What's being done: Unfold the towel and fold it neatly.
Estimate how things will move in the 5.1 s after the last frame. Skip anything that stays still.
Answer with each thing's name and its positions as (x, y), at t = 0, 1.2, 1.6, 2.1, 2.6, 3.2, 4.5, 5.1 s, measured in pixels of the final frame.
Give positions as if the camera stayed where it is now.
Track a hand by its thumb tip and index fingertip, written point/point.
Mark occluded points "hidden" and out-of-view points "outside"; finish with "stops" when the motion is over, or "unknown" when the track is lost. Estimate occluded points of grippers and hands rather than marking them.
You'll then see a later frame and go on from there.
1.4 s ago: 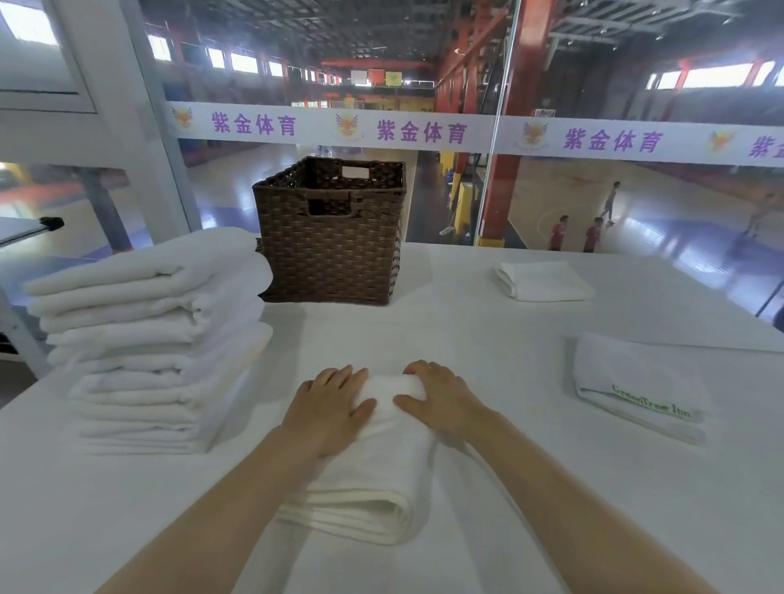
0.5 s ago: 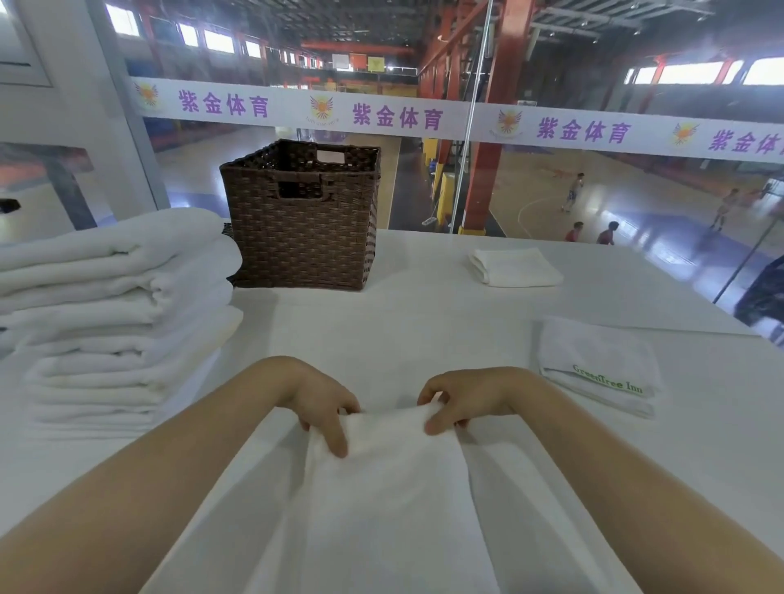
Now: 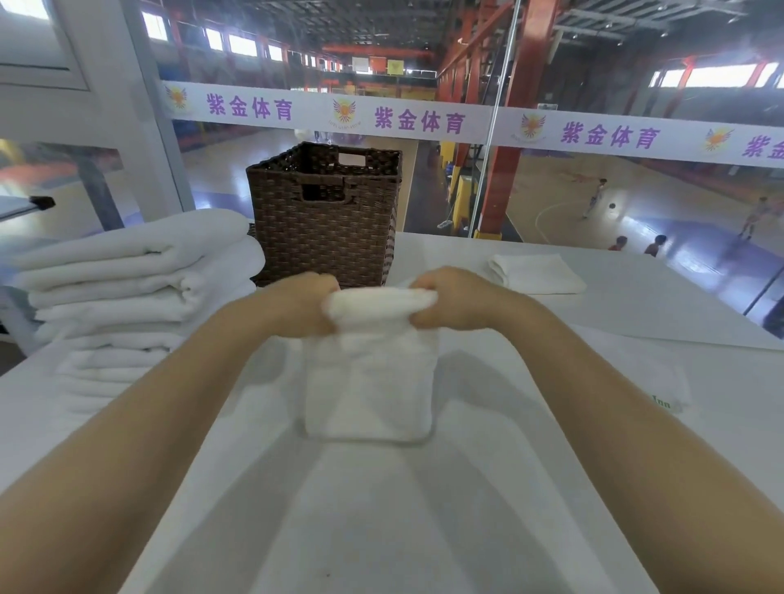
cream folded towel: (371, 365) (305, 356) (313, 361) stops
white towel with green lettering: (643, 370) (643, 370) (643, 370) (628, 367) (574, 406) (546, 425) (458, 423) (441, 308)
left hand: (332, 327)/(333, 309) (268, 404)/(275, 383) (354, 429)/(378, 396) (487, 440)/(492, 427) (509, 403)/(486, 423) (508, 416)/(496, 406) (417, 380)/(435, 381) (397, 313)/(417, 295)
right hand: (413, 320)/(409, 307) (359, 411)/(345, 364) (472, 408)/(461, 376) (616, 405)/(626, 381) (558, 447)/(551, 428) (530, 451)/(521, 430) (491, 381)/(473, 361) (475, 313)/(464, 277)

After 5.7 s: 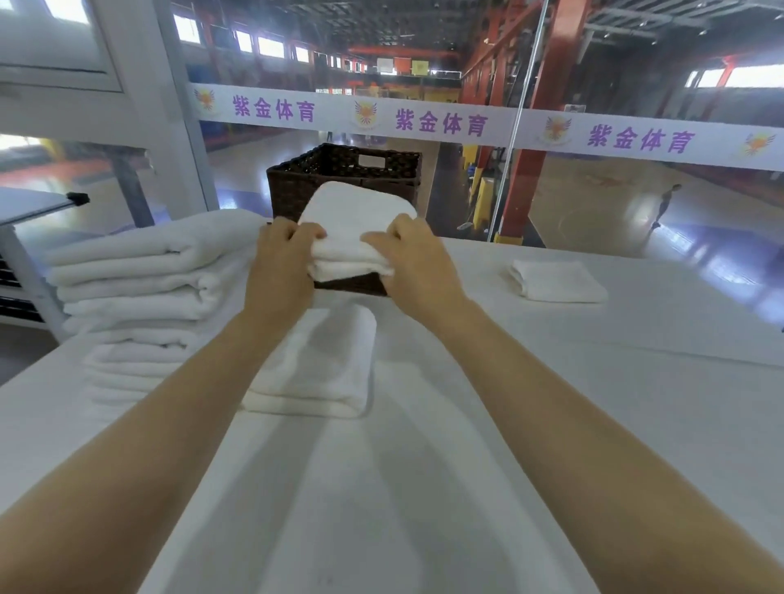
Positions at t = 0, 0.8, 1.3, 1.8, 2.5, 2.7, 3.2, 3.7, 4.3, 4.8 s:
white towel with green lettering: (355, 229) (329, 339) (322, 348) stops
small off-white towel: (557, 282) (557, 282) (557, 282) (557, 282) (544, 275) (545, 276) (510, 305) (497, 393) (496, 443) (485, 456)
left hand: (291, 270)/(314, 238) (265, 373)/(290, 347) (444, 395)/(447, 373) (489, 352)/(480, 338) (485, 351)/(479, 342) (486, 352)/(480, 341) (472, 320)/(455, 303) (469, 372)/(449, 367) (464, 399)/(449, 408) (466, 416)/(454, 382)
right hand: (388, 271)/(373, 244) (381, 386)/(348, 357) (503, 379)/(503, 360) (545, 344)/(548, 340) (513, 285)/(534, 282) (511, 289)/(529, 285) (478, 338)/(490, 330) (473, 426)/(476, 417) (547, 428)/(563, 395) (533, 442)/(532, 421)

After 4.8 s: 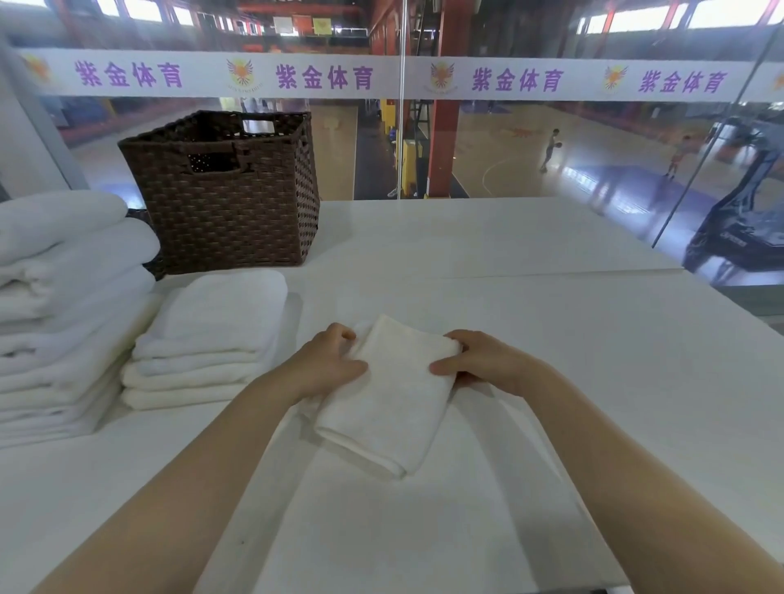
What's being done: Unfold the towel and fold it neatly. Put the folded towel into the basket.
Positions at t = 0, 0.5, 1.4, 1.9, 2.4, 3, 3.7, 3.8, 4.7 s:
small off-white towel: (390, 394) (394, 386) (311, 287) (219, 290) (219, 300) (221, 291) (226, 310) (227, 300) (227, 300)
brown woven basket: (227, 194) (227, 194) (227, 194) (227, 194) (227, 194) (227, 194) (227, 194) (227, 194) (275, 196)
left hand: (369, 362)/(358, 334) (399, 333)/(404, 302) (279, 263)/(289, 236) (160, 370)/(188, 326) (167, 343)/(187, 300) (181, 322)/(199, 299) (211, 275)/(212, 244) (229, 252)/(225, 220) (224, 147)/(236, 156)
right hand: (431, 372)/(433, 355) (412, 333)/(415, 312) (336, 253)/(335, 244) (267, 329)/(233, 308) (286, 329)/(250, 310) (250, 309)/(225, 285) (282, 274)/(264, 244) (285, 240)/(271, 211) (313, 135)/(324, 148)

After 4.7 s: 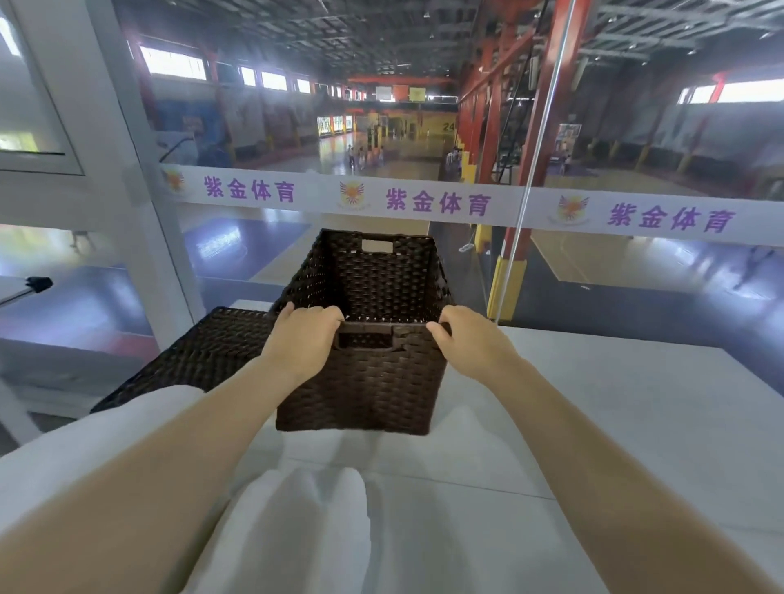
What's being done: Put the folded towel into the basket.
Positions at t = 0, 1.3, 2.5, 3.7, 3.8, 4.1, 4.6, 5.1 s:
brown woven basket: (365, 333) outside (666, 593) stops
tall stack of folded towels: (86, 453) (86, 453) (86, 453) (86, 453) (86, 453) (81, 531) (49, 525) outside
left hand: (325, 322)/(337, 328) outside outside/(259, 528) (87, 492)/(125, 430) (66, 497)/(121, 432) (25, 509)/(86, 438) outside outside
right hand: (431, 320)/(441, 333) outside outside/(328, 590) outside/(254, 584) outside outside (106, 532)/(103, 575) (67, 522)/(119, 535)

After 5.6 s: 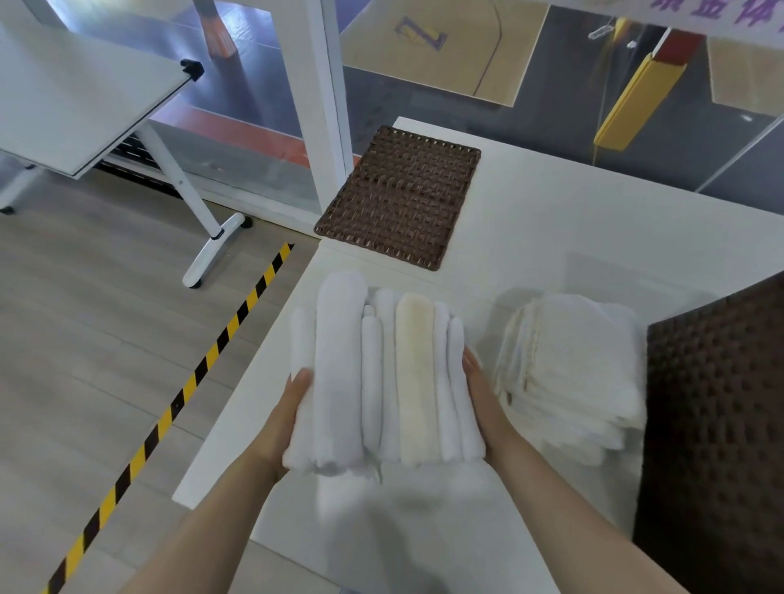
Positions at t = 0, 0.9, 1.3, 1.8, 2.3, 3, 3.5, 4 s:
tall stack of folded towels: (382, 377) (654, 331) outside outside outside outside outside outside
left hand: (320, 362)/(336, 370) (520, 292)/(487, 273) unknown
right hand: (452, 345)/(439, 335) outside outside outside outside outside outside outside

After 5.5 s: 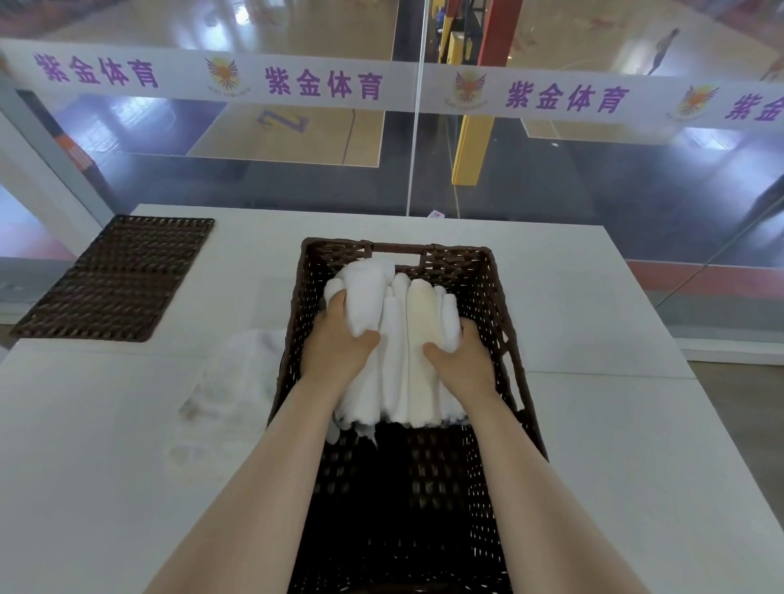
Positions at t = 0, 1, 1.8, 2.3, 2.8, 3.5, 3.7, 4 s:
small off-white towel: (245, 374) (245, 374) (245, 374) (245, 374) (230, 384) (173, 463) (169, 450) (103, 421)
left hand: (369, 329)/(344, 291) (396, 334)/(381, 295) (336, 327)/(334, 274) (218, 431)/(227, 387) (190, 468)/(214, 419) (169, 500)/(158, 466) (153, 485)/(161, 425) (47, 462)/(105, 421)
right hand: (427, 342)/(451, 320) (411, 339)/(420, 305) (376, 340)/(394, 308) (169, 462)/(187, 412) (238, 438)/(277, 439) (180, 507)/(160, 517) (164, 479)/(156, 483) (117, 462)/(137, 454)

